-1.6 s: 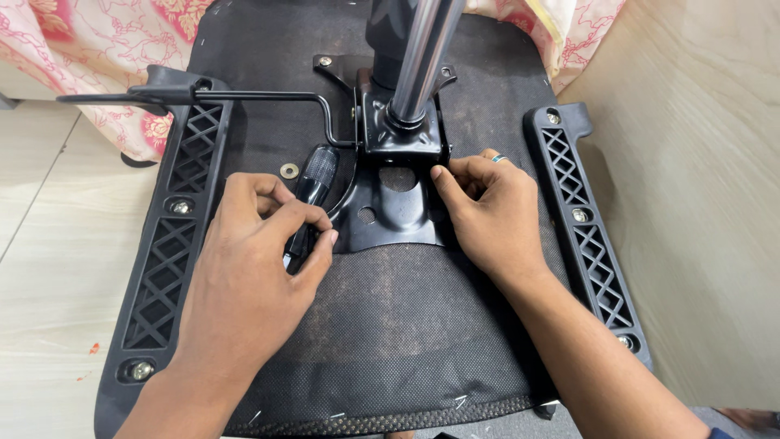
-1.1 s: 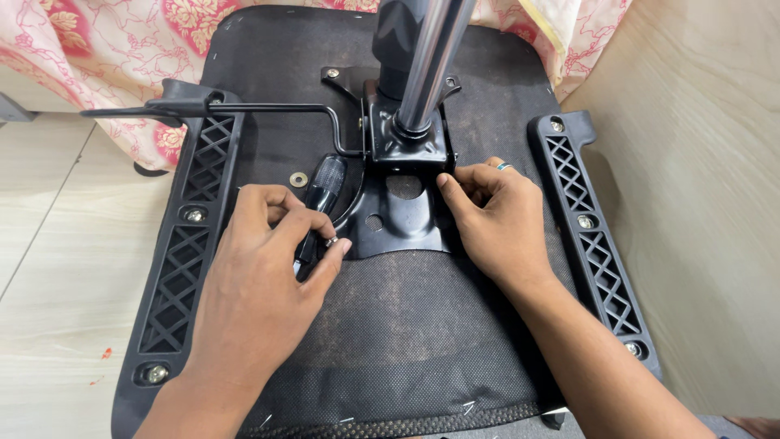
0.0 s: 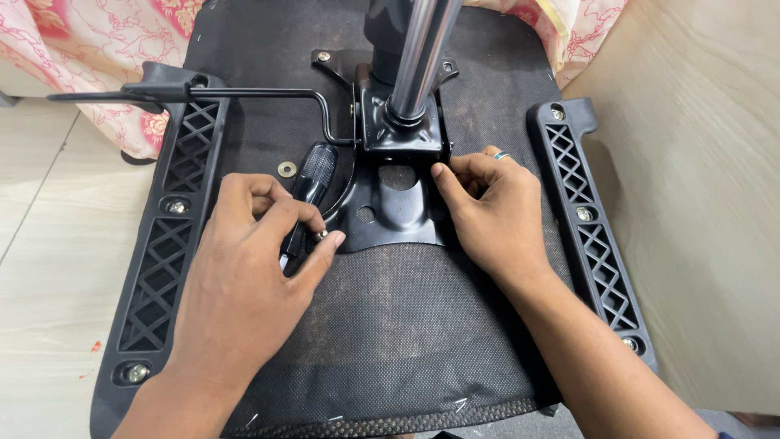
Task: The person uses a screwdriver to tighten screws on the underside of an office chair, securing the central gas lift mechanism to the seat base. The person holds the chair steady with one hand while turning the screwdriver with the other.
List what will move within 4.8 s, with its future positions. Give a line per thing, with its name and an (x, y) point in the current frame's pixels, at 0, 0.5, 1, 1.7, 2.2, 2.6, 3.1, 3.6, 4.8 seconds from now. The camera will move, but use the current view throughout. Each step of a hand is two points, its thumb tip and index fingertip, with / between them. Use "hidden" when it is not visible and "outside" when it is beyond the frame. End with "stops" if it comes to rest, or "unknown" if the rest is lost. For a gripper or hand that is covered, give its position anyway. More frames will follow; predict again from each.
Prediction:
right hand: (436, 169)/(445, 171) (436, 168)/(444, 172) (437, 168)/(447, 174) (437, 168)/(444, 171) (437, 168)/(446, 173) (438, 169)/(445, 172) (439, 169)/(447, 174) (433, 167)/(453, 147) (428, 162)/(443, 130)

